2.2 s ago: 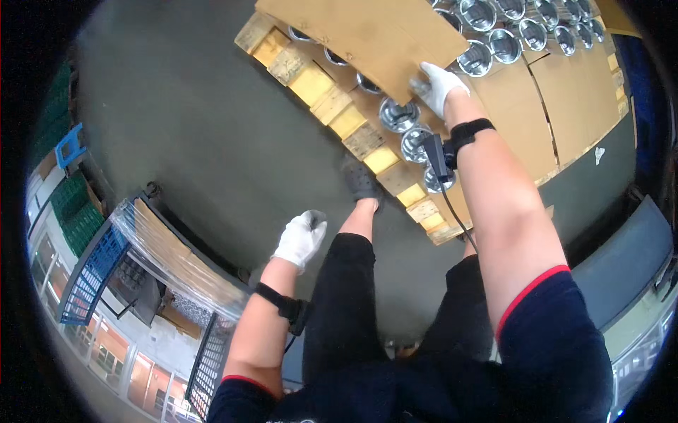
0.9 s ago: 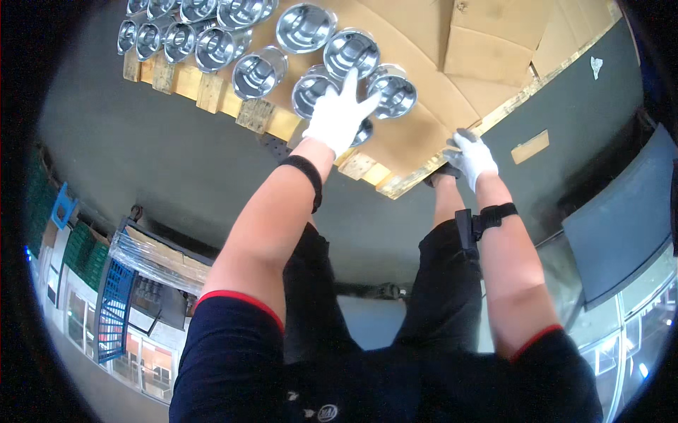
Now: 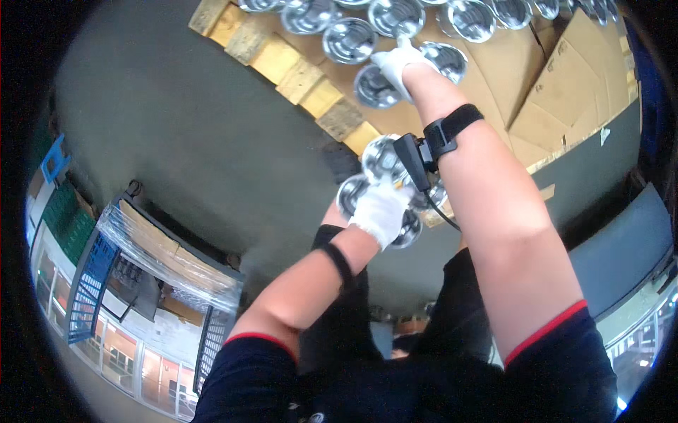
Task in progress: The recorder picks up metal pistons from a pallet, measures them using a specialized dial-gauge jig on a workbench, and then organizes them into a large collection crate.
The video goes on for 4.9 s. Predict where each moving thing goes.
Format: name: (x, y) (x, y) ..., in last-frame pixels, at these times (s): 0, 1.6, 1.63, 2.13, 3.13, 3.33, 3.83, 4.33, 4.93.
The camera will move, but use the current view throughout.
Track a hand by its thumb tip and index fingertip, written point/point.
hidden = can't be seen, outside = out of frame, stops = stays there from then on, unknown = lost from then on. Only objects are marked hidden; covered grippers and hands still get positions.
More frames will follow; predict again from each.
bunch of four metal pistons: (387, 190) (297, 322) (304, 331) (356, 351) (505, 374) (563, 352) hidden hidden hidden
bunch of four metal pistons: (394, 51) (548, 231) (557, 231) (588, 298) (597, 308) (616, 283) hidden hidden hidden
left hand: (384, 199)/(390, 185) (312, 321)/(287, 305) (318, 329)/(294, 316) (376, 358)/(355, 341) (511, 375)/(515, 363) (565, 357)/(565, 341) unknown
right hand: (346, 52)/(376, 34) (530, 211)/(538, 182) (545, 217)/(555, 189) (599, 258)/(608, 241) (616, 278)/(620, 264) (614, 279)/(617, 266) unknown

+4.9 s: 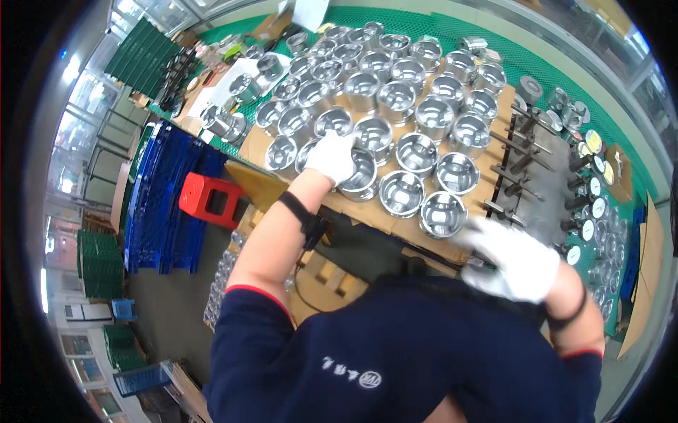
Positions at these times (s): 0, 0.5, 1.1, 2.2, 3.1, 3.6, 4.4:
shiny metal piston: (443, 215) (442, 211) (508, 269) (559, 240) (551, 250) (587, 269) (599, 262)
shiny metal piston: (402, 194) (402, 194) (402, 194) (402, 194) (402, 194) (396, 193) (542, 258)
left hand: (347, 160)/(355, 141) (450, 239)/(450, 220) (504, 258)/(502, 247) (536, 259)/(554, 219) (540, 251)/(553, 217) (406, 196)/(386, 184) (521, 242)/(522, 248)
right hand: (471, 277)/(460, 239) (545, 288)/(547, 265) (534, 285)/(536, 237) (533, 274)/(539, 255) (537, 274)/(555, 248) (584, 276)/(579, 274) (530, 287)/(572, 232)

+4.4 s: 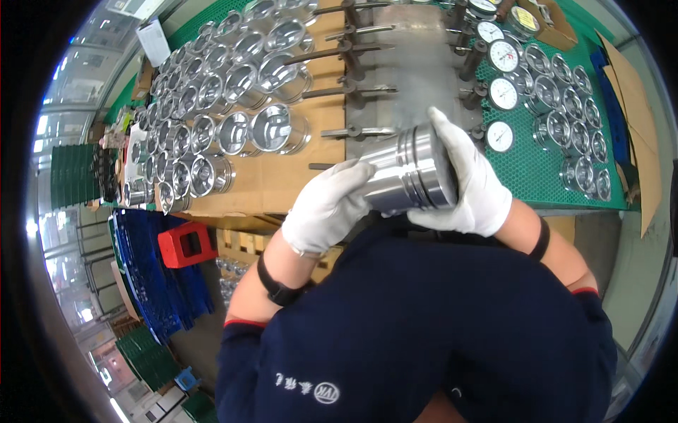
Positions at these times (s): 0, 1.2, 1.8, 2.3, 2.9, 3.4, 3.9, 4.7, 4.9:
shiny metal piston: (408, 169) (438, 125) (551, 177) (519, 124) (527, 117) stops
shiny metal piston: (279, 129) (279, 129) (279, 129) (279, 143) (402, 173) (429, 143) (437, 124) (462, 182) (556, 176)
left hand: (363, 163)/(386, 164) (431, 153)/(428, 89) (343, 114)/(328, 84) (290, 129)/(272, 129) (354, 169)/(366, 181) (421, 174)/(421, 113) (430, 153)/(426, 92) (420, 177)/(427, 138) (276, 114)/(249, 91)
right hand: (419, 213)/(434, 110) (443, 186)/(458, 150) (556, 190)/(553, 166) (518, 134)/(512, 137) (424, 213)/(438, 112) (434, 176)/(450, 113) (442, 187)/(456, 150) (490, 183)/(482, 148) (562, 193)/(556, 183)

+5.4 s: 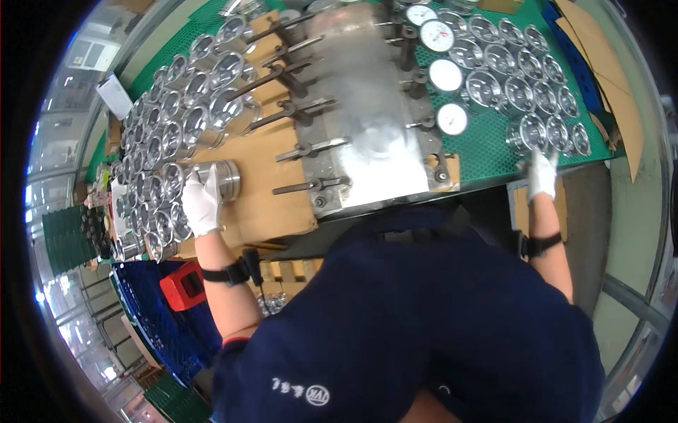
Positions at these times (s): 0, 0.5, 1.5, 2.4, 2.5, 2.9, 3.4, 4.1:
bunch of four metal pistons: hidden hidden hidden hidden hidden (505, 112) (503, 116) (545, 288)
shiny metal piston: (215, 182) (369, 170) (383, 122) (505, 149) (500, 142) (495, 134) hidden hidden
left hand: (214, 168)/(198, 171) (339, 188)/(338, 162) (386, 153)/(367, 91) outside outside/(351, 414) (353, 195)/(370, 172) (427, 187)/(437, 167) (488, 56)/(489, 44)
right hand: (534, 147)/(544, 145) (387, 202)/(381, 115) (406, 179)/(416, 143) (505, 161)/(501, 163) (501, 150)/(494, 154) (510, 122)/(514, 91) (502, 133)/(495, 109) (534, 303)/(548, 296)

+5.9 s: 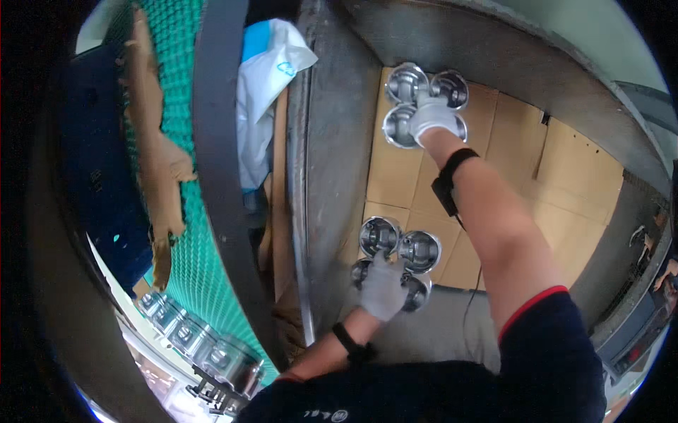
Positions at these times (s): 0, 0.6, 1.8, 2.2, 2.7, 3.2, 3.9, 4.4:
bunch of four metal pistons: (394, 263) (400, 193) stops
bunch of four metal pistons: hidden hidden (169, 322) (173, 298) (174, 295) (183, 280) (407, 351) (392, 245)
bunch of four metal pistons: (215, 370) (215, 370) (215, 370) (219, 366) (233, 345) outside (536, 326) (527, 325)
left hand: (405, 283)/(401, 263) (412, 210)/(412, 189) (176, 321)/(160, 308) (186, 295)/(164, 280) (188, 290)/(166, 281) (190, 274)/(169, 256) (401, 372)/(404, 341) (400, 242)/(398, 224)
right hand: (414, 119)/(422, 97) (477, 193)/(481, 172) (472, 332)/(474, 317) (236, 369)/(205, 344) (244, 350)/(234, 333) outside/(408, 411) (532, 340)/(540, 319) (521, 341)/(531, 322)

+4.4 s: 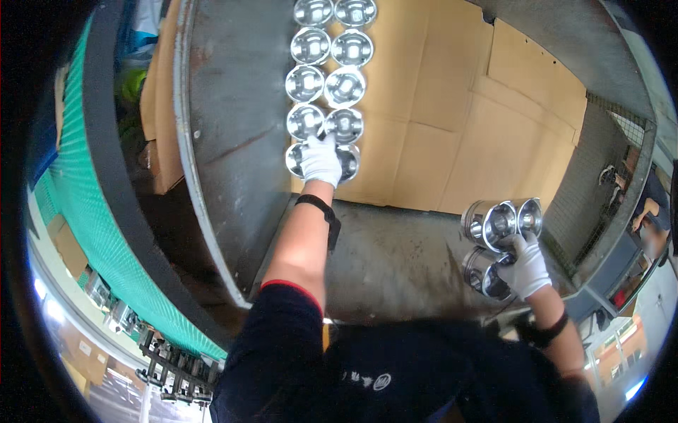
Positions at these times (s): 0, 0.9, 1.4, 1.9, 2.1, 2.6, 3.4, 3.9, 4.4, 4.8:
bunch of four metal pistons: hidden hidden hidden hidden hidden hidden (256, 396) (256, 393) (250, 406) outside
bunch of four metal pistons: (502, 243) (441, 19) (437, 5) (427, 4) (427, 4) (427, 4) hidden hidden hidden hidden
shiny metal piston: hidden hidden hidden hidden hidden hidden (262, 391) (265, 390) (260, 401) outside
left hand: (332, 156)/(329, 135) (238, 258)/(206, 244) (241, 256)/(207, 242) (245, 240)/(205, 210) (274, 339)/(230, 320) outside (257, 396)/(248, 397) (260, 391)/(251, 390) (256, 399)/(244, 401) outside
right hand: (498, 265)/(507, 240) (433, 28)/(440, 11) (422, 15)/outside (499, 245)/(503, 229) (516, 253)/(520, 235) (409, 362)/(401, 349) (297, 384)/(283, 378) (275, 382)/(262, 376) (232, 406)/(220, 402) outside

